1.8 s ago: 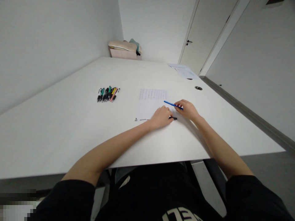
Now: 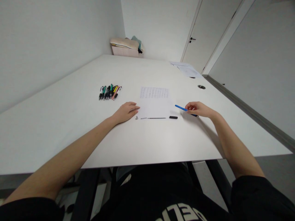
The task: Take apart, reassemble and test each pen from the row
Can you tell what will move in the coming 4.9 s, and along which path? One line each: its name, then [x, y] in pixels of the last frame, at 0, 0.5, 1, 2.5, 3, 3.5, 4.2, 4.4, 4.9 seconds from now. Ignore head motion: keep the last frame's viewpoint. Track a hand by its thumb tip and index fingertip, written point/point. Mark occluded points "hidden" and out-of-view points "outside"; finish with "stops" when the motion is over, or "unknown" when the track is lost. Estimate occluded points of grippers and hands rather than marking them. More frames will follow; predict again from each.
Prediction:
blue pen barrel: [186, 110] [189, 118] [189, 118] [189, 118] [189, 118] [188, 109] [184, 107] [183, 107] [178, 107]
black pen grip sleeve: [173, 117] [173, 117] [173, 117] [173, 117] [173, 117] [173, 117] [173, 117] [175, 115] [153, 106]
left hand: [137, 111]/[139, 108] [138, 111]/[139, 108] [137, 111]/[140, 108] [137, 111]/[139, 108] [137, 111]/[139, 108] [139, 106]/[141, 105] [171, 117]/[170, 117] [172, 115]/[172, 116] [151, 108]/[151, 106]
right hand: [187, 112]/[186, 111] [190, 119]/[188, 118] [189, 114]/[187, 114] [186, 112]/[187, 113] [186, 119]/[186, 118] [186, 111]/[187, 110] [185, 109]/[182, 107] [184, 109]/[181, 108] [178, 109]/[175, 107]

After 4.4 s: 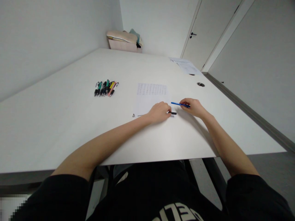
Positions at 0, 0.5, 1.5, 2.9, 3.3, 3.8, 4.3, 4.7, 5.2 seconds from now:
blue pen barrel: [181, 104] [176, 105] [166, 107] [163, 109] [170, 105] stops
black pen grip sleeve: [172, 113] [150, 104] [152, 106] [157, 108] [165, 105] [165, 104] stops
thin ink refill: [154, 115] [154, 115] [154, 115] [154, 115] [154, 115] [154, 115] [155, 115] [152, 105] [148, 102]
left hand: [169, 113]/[170, 113] [148, 105]/[148, 103] [149, 108]/[150, 106] [153, 111]/[154, 106] [148, 114]/[148, 115] [148, 115]/[148, 117] [148, 114]/[148, 116] [143, 105]/[144, 106] [140, 102]/[140, 103]
right hand: [182, 107]/[179, 105] [176, 106]/[173, 104] [170, 110]/[165, 108] [167, 111]/[163, 109] [173, 108]/[170, 106] unknown

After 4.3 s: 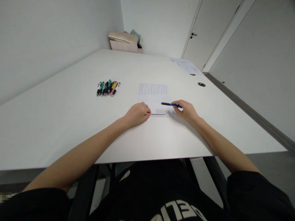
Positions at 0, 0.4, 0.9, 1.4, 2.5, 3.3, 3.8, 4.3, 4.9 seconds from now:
blue pen barrel: [172, 105] [175, 103] [173, 104] [172, 105] [165, 108] stops
black pen grip sleeve: [166, 104] [169, 101] [168, 103] [167, 104] [160, 107] stops
thin ink refill: [157, 114] [153, 105] [150, 102] [151, 103] [154, 107] [153, 107] [153, 108] hidden hidden
left hand: [150, 114]/[150, 115] [145, 105]/[146, 105] [142, 102]/[142, 102] [143, 103]/[143, 103] [151, 108]/[152, 108] [149, 109]/[150, 109] [150, 108]/[150, 109] stops
right hand: [175, 107]/[171, 105] [177, 105]/[174, 103] [176, 106]/[173, 103] [175, 107]/[172, 104] [170, 110]/[166, 108] stops

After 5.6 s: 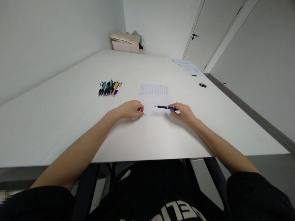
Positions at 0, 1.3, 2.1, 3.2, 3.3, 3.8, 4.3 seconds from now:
small metal pen spring: [144, 115] [144, 114] [149, 106] [152, 107] stops
left hand: [143, 114]/[141, 114] [141, 114]/[140, 115] [146, 107]/[147, 107] [149, 107]/[150, 107] [149, 107]/[150, 107] [150, 107]/[151, 107] [151, 108]/[153, 108]

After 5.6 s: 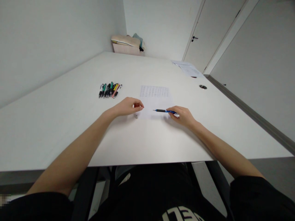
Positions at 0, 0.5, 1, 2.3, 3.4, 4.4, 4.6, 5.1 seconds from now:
silver pen tip cone: [137, 117] [138, 117] [141, 112] [152, 109] stops
left hand: [142, 109]/[143, 109] [138, 119]/[139, 117] [141, 113]/[142, 113] [153, 111]/[152, 108] [155, 113]/[154, 110] [156, 113]/[155, 111] [156, 113]/[155, 111] [158, 115]/[156, 106]

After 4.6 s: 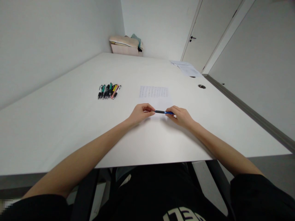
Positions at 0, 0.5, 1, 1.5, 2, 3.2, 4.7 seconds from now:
blue pen barrel: [165, 112] [165, 112] [165, 112] [165, 112] [165, 113] [165, 113] [175, 101]
black pen grip sleeve: [160, 112] [160, 111] [160, 111] [160, 111] [159, 112] [160, 113] [167, 104]
silver pen tip cone: [154, 111] [154, 110] [154, 111] [154, 110] [154, 112] [154, 113] [162, 105]
left hand: [156, 114]/[154, 111] [157, 115]/[156, 106] [155, 109]/[153, 115] [156, 113]/[154, 110] [155, 111]/[153, 116] [155, 112]/[155, 114] [161, 104]/[161, 105]
right hand: [167, 115]/[166, 113] [168, 114]/[166, 112] [168, 112]/[166, 112] [167, 114]/[166, 112] [167, 114]/[166, 112] [166, 115]/[166, 114] [195, 89]/[181, 97]

